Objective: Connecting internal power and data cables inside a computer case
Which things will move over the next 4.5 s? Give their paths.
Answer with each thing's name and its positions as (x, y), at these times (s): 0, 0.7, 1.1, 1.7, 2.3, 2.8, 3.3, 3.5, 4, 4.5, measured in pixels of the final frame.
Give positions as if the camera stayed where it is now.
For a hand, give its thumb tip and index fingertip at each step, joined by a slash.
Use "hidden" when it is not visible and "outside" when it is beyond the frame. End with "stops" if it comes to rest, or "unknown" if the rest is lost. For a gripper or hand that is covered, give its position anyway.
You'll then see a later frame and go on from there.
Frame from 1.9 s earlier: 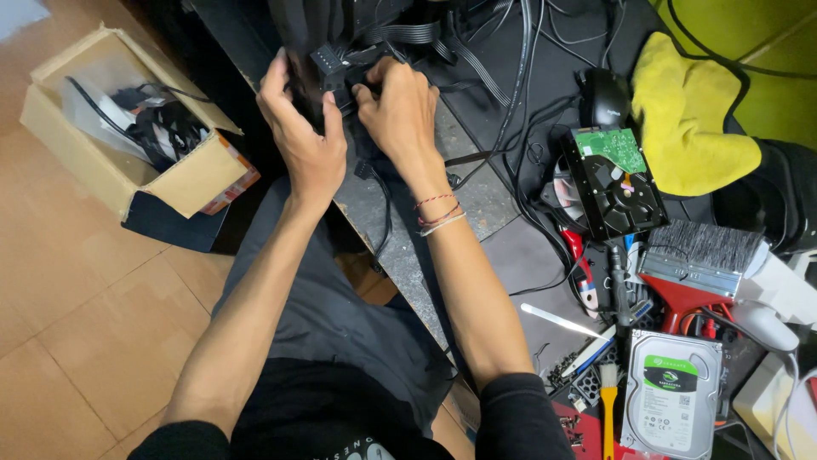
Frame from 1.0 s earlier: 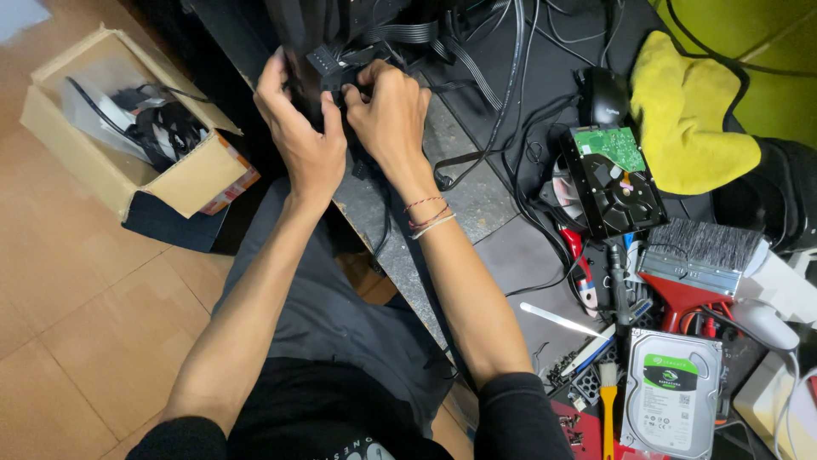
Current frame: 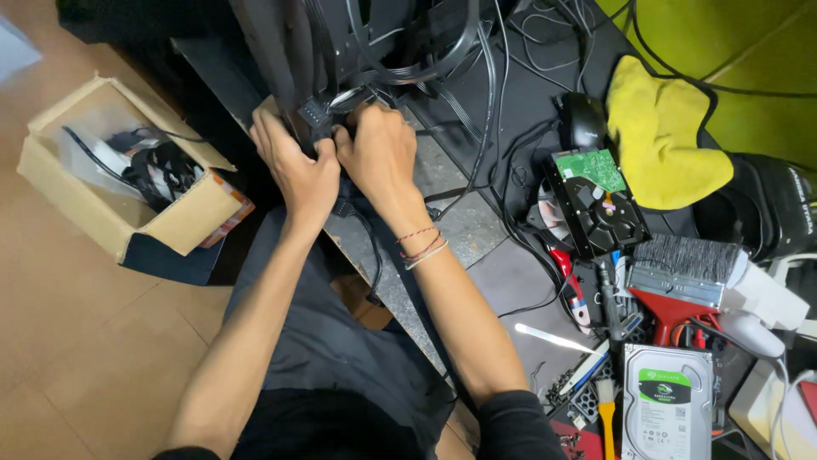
flat black power cable with connectors: (346, 207) (349, 199) (349, 205) (348, 206) (346, 203) (344, 203) (341, 204) (339, 204) (341, 204) (337, 172)
left hand: (321, 145)/(283, 109) (315, 141)/(293, 113) (316, 143)/(294, 115) (318, 145)/(294, 115) (312, 132)/(294, 112) (312, 125)/(296, 116) (315, 132)/(294, 119) (303, 133)/(293, 122) (300, 138)/(291, 123) (298, 140)/(292, 122)
right hand: (340, 132)/(352, 130) (348, 124)/(358, 125) (341, 129)/(352, 127) (344, 127)/(351, 126) (345, 127)/(352, 125) (349, 126)/(351, 129) (345, 124)/(351, 126) (349, 151)/(350, 133) (363, 205)/(356, 185) (348, 189)/(347, 169)

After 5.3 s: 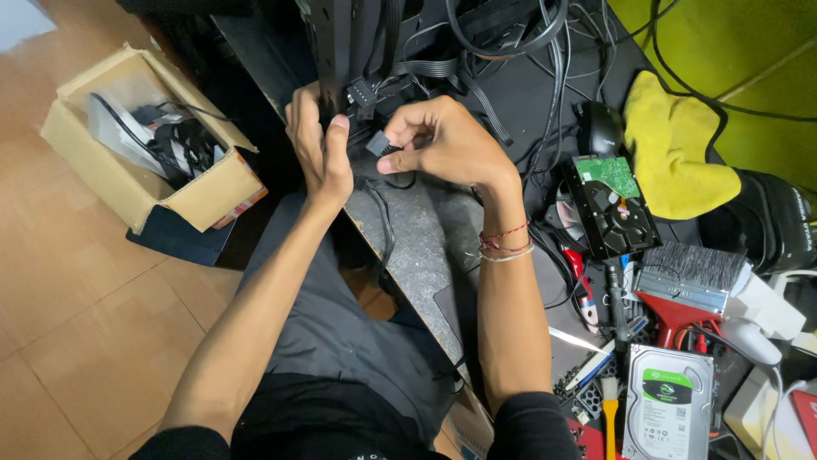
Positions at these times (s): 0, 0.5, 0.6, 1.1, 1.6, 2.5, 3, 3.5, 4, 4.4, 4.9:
left hand: (337, 121)/(334, 96) (345, 123)/(341, 103) (345, 123)/(341, 104) (347, 123)/(343, 110) (342, 121)/(341, 101) (341, 118)/(337, 103) (341, 118)/(337, 98) (343, 115)/(338, 98) (343, 116)/(338, 99) (366, 111)/(341, 85) (360, 97)/(335, 86)
right hand: (376, 172)/(391, 153) (365, 184)/(377, 153) (363, 177)/(393, 156) (385, 129)/(382, 126) (373, 135)/(387, 117) (382, 119)/(394, 113) (385, 106)/(392, 108) (376, 103)/(383, 102) (375, 102)/(385, 100) (372, 105)/(379, 103) (376, 102)/(379, 105)

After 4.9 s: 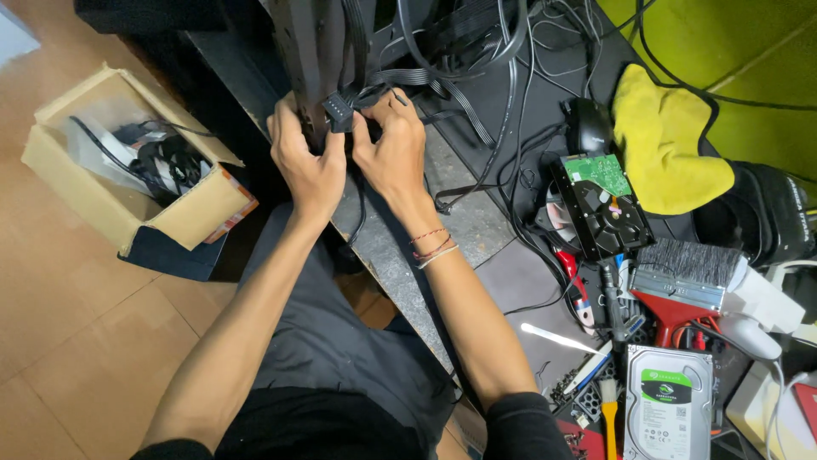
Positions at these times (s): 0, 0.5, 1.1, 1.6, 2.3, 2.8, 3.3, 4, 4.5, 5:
flat black power cable with connectors: (357, 146) (356, 149) (351, 150) (350, 151) (345, 190) stops
left hand: (338, 112)/(312, 102) (328, 135)/(313, 108) (325, 126)/(306, 115) (319, 131)/(296, 118) (385, 252)/(385, 267) outside outside (480, 297)/(494, 263) (447, 250)/(456, 235) (443, 249)/(452, 238)
right hand: (357, 114)/(361, 117) (359, 111)/(370, 123) (353, 113)/(359, 114) (343, 121)/(359, 117) (496, 267)/(501, 253) (459, 303)/(469, 289) (461, 305)/(468, 295) (456, 307)/(460, 301) (434, 257)/(437, 258) (430, 259)/(439, 259)

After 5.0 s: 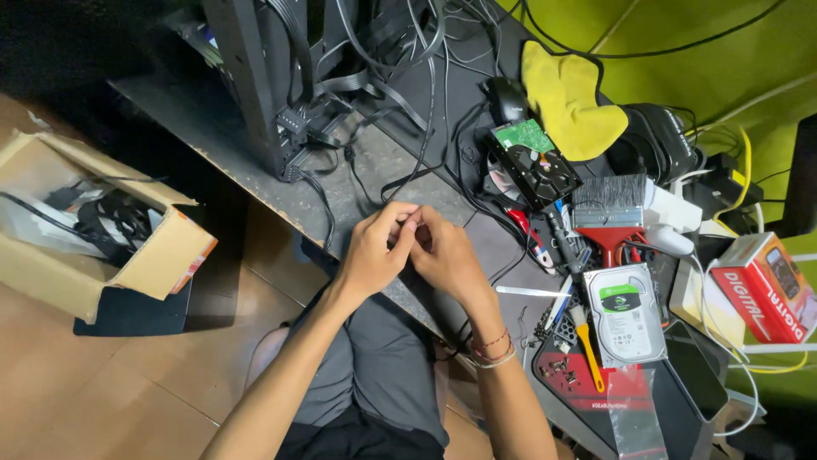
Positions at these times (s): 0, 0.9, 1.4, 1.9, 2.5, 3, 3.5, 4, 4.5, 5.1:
flat black power cable with connectors: (313, 183) (317, 158) (323, 155) (304, 168) (336, 154) (343, 152) (340, 152) (329, 141) (338, 144) (340, 149)
left hand: (414, 224)/(419, 212) (312, 213)/(294, 184) (346, 221)/(328, 171) (305, 188)/(302, 177) (330, 150)/(330, 142) (333, 164)/(330, 176) (344, 186)/(339, 160) (351, 184)/(347, 172) (360, 189)/(360, 174) (359, 191)/(360, 181)
right hand: (404, 237)/(411, 235) (315, 161)/(316, 128) (350, 152)/(347, 141) (346, 152)/(338, 150) (347, 152)/(355, 156) (360, 151)/(344, 142) (338, 157)/(345, 120) (333, 152)/(329, 134) (346, 148)/(345, 132) (350, 150)/(343, 135)

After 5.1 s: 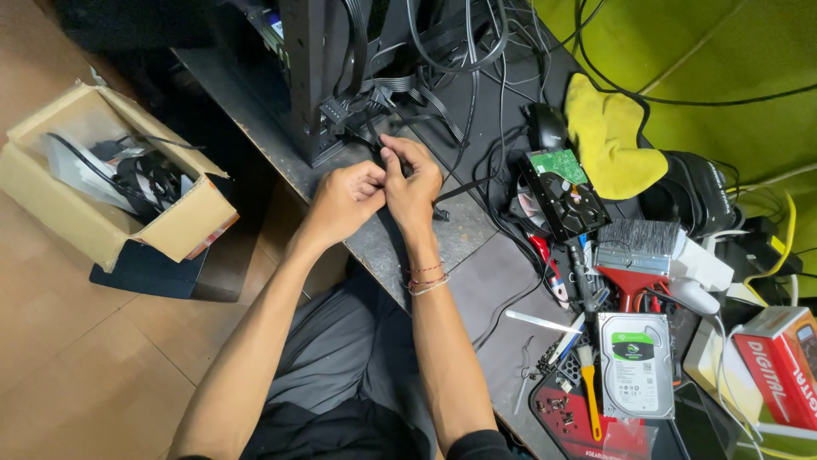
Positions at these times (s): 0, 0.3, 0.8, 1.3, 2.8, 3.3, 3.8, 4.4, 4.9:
left hand: (388, 192)/(391, 183) (376, 177)/(370, 149) (375, 177)/(368, 119) (377, 164)/(362, 120) (374, 154)/(343, 119) (360, 143)/(344, 123) (354, 152)/(360, 139) (363, 166)/(357, 146) (362, 165)/(365, 148)
right hand: (386, 151)/(383, 136) (384, 154)/(380, 142) (384, 165)/(372, 164) (389, 165)/(392, 138) (388, 152)/(399, 144) (391, 152)/(396, 144) (389, 164)/(395, 148) (387, 172)/(388, 148) (390, 172)/(389, 150)

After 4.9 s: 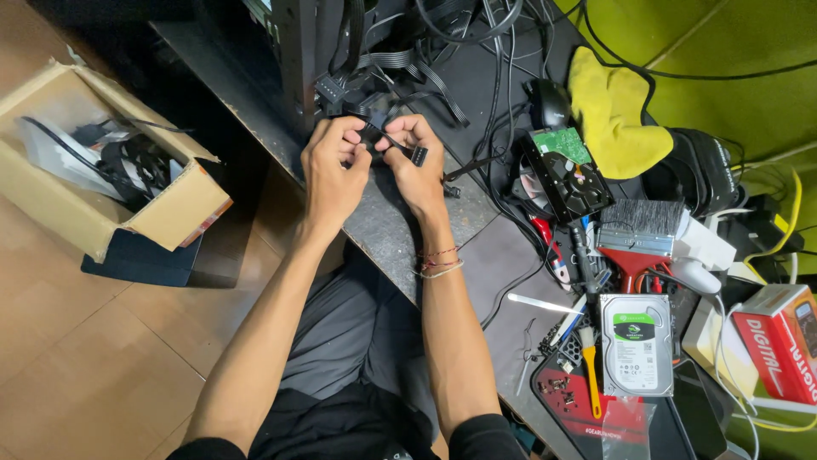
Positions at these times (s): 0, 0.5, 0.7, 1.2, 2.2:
flat black power cable with connectors: (371, 133) (366, 128) (380, 120) stops
right hand: (387, 153)/(386, 130) (388, 147)/(391, 127) (398, 137)/(407, 120) (402, 134)/(413, 117) (397, 138)/(406, 121)

